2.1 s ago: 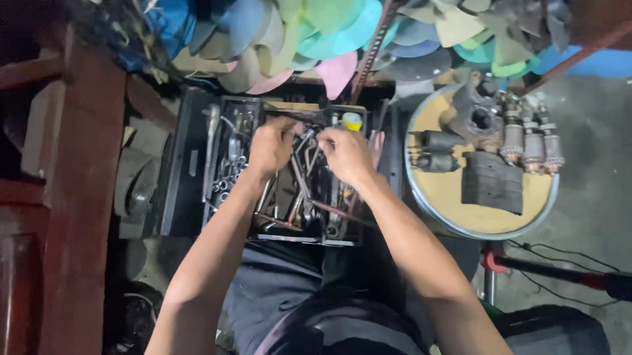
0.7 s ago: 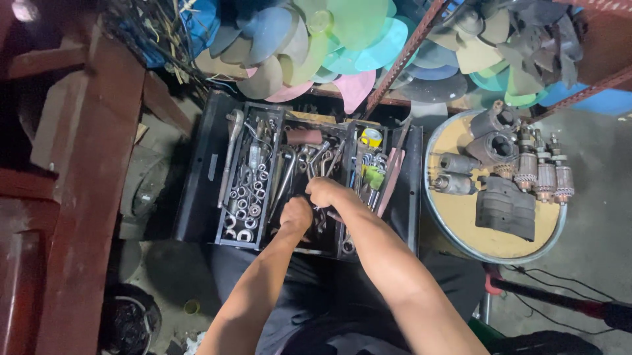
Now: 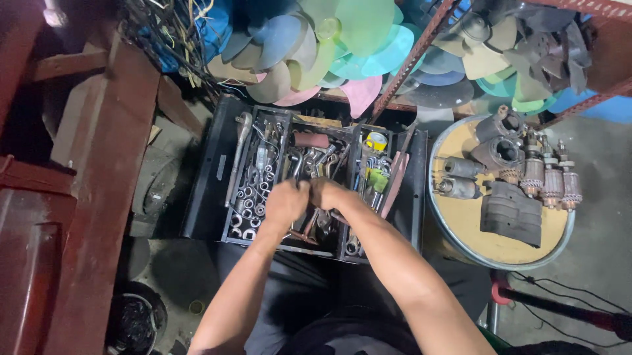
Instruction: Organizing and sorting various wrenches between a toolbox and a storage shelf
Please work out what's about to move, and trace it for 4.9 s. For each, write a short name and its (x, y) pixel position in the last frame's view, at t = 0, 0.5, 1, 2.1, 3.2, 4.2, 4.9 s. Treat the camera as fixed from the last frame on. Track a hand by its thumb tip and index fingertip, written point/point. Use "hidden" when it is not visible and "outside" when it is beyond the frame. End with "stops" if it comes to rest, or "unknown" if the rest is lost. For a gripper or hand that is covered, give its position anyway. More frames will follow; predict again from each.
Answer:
long rusty combination wrench: hidden (326, 162) (342, 151) (522, 70) (540, 14) (541, 12) (550, 7)
left hand: (303, 184)/(299, 198) (310, 160)/(307, 168) (305, 137)/(306, 147) (497, 91)/(492, 71) (515, 40)/(508, 43) (511, 44)/(507, 43) (499, 52)/(506, 39)
right hand: (311, 205)/(312, 204) (320, 156)/(321, 172) (373, 152)/(379, 150) (502, 106)/(507, 89) (533, 34)/(524, 33) (531, 43)/(518, 41) (519, 59)/(520, 53)

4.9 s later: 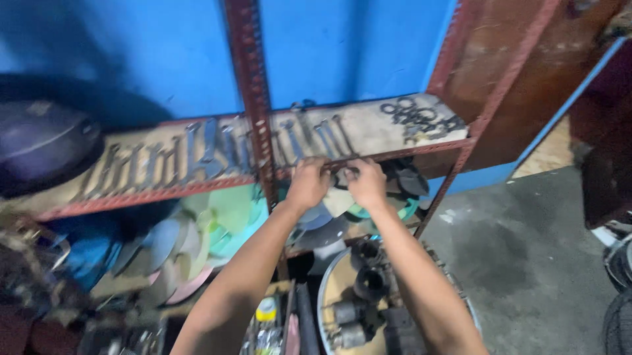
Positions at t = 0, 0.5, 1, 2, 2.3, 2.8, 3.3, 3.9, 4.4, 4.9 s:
chrome T-handle socket wrench: hidden hidden (191, 354) (198, 351) (196, 349) (205, 354) (215, 349) (219, 345) (209, 346) (194, 349)
left hand: (326, 175)/(329, 163) (215, 289)/(221, 278) outside/(229, 349) outside outside outside outside outside/(228, 354) outside (230, 345)/(217, 333)
right hand: (346, 173)/(347, 167) (256, 291)/(253, 284) (243, 339)/(241, 339) (248, 330)/(245, 326) (249, 318)/(246, 312) (242, 305)/(243, 297) (251, 310)/(251, 304) (247, 354)/(254, 352) (247, 344)/(254, 339) (234, 303)/(246, 289)

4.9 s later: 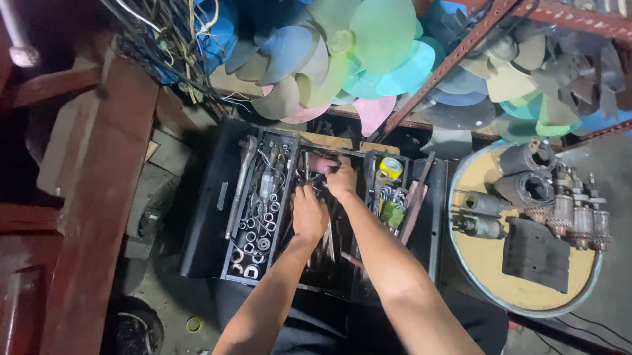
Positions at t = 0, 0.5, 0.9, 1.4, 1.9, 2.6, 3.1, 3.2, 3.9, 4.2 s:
short rusty combination wrench: hidden hidden hidden hidden hidden hidden (330, 173) (324, 174) (430, 177) (515, 150)
reddish cylinder with blue end: (322, 164) (317, 175) (295, 151) (268, 155) (276, 159) (279, 174) stops
chrome T-handle socket wrench: (306, 197) (303, 198) (300, 218) (300, 218) (300, 218) (310, 206) (318, 227) (321, 237) stops
left hand: (322, 204)/(312, 189) (313, 195)/(307, 175) (296, 165)/(291, 147) (285, 169)/(281, 158) (290, 179)/(286, 170) (319, 195)/(318, 189) (320, 186)/(321, 185) (323, 176)/(326, 179) (416, 162)/(420, 163) (488, 162)/(481, 136)
right hand: (327, 169)/(339, 160) (324, 187)/(328, 176) (303, 161)/(312, 151) (312, 159)/(310, 158) (335, 172)/(334, 170) (329, 172)/(328, 165) (332, 179)/(330, 177) (333, 183)/(330, 179) (421, 205)/(422, 194) (493, 181)/(494, 172)

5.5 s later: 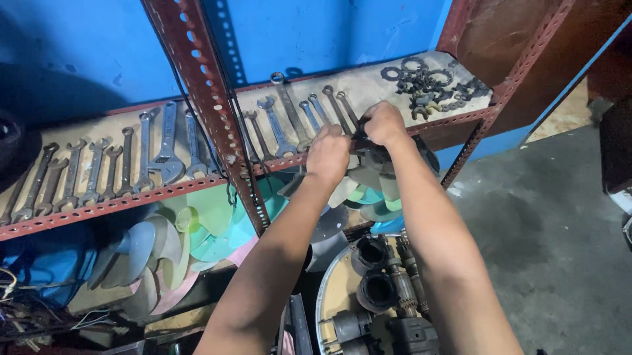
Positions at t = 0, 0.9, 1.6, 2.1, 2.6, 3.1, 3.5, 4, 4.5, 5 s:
short rusty combination wrench: (351, 112) (353, 95) stops
short dark open-end wrench: hidden hidden hidden hidden hidden hidden hidden hidden (231, 307) (358, 186)
left hand: (344, 144)/(344, 149) (322, 195)/(323, 187) (199, 351)/(206, 339) outside/(217, 350) outside/(227, 344) (232, 352)/(233, 343) outside outside (243, 347)/(244, 334) (360, 213)/(357, 204)
right hand: (375, 121)/(362, 118) (336, 189)/(334, 183) (226, 337)/(223, 335) (235, 322)/(241, 311) (246, 307)/(246, 296) (249, 294)/(256, 292) (261, 299)/(260, 294) (238, 325)/(241, 307) (234, 335)/(239, 314) (367, 206)/(364, 194)

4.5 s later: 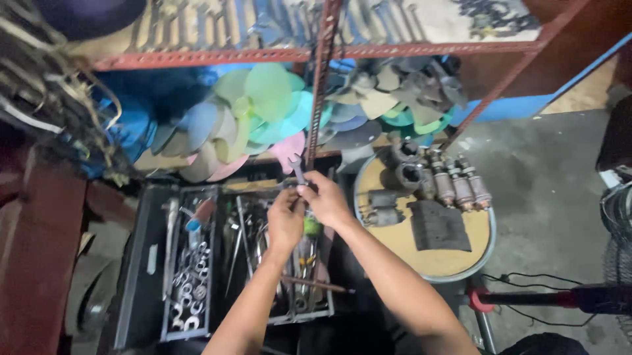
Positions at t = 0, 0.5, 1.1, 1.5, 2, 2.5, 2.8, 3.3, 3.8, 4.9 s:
short dark open-end wrench: (298, 173) (418, 87) (423, 32) (414, 38) (411, 46) (420, 37) (420, 35) (421, 34) (422, 35) (427, 13)
left hand: (305, 200)/(305, 193) (400, 123)/(397, 119) (403, 69)/(404, 62) (402, 70)/(405, 68) (397, 80)/(397, 80) (400, 74)/(400, 76) (399, 75)/(399, 75) (399, 75)/(398, 75) (400, 74)/(398, 77) (305, 138)/(306, 134)
right hand: (300, 190)/(302, 180) (408, 116)/(407, 109) (411, 65)/(407, 62) (399, 72)/(399, 73) (402, 81)/(399, 80) (413, 74)/(408, 72) (416, 70)/(410, 67) (412, 74)/(408, 67) (410, 80)/(408, 70) (328, 161)/(324, 163)

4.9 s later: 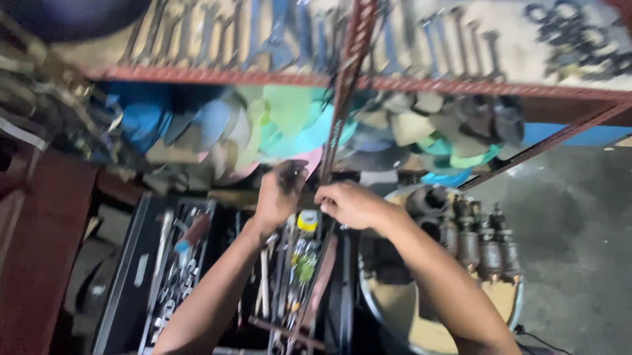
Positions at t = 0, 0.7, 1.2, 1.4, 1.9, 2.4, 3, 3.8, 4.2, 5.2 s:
small gray open-end wrench: hidden hidden hidden hidden hidden hidden hidden hidden (268, 218) (432, 137)
left hand: (305, 175)/(308, 169) (260, 219)/(266, 213) (272, 216)/(273, 208) (273, 215)/(274, 201) (279, 217)/(278, 219) (277, 220)/(278, 224) (261, 216)/(269, 208) (255, 228)/(260, 218) (262, 211)/(263, 204) (427, 144)/(426, 129)
right hand: (325, 207)/(321, 207) (277, 214)/(274, 208) (276, 206)/(279, 217) (278, 207)/(280, 219) (280, 208)/(277, 221) (282, 209)/(282, 221) (274, 207)/(278, 213) (268, 225)/(268, 224) (269, 229)/(271, 216) (430, 160)/(436, 151)

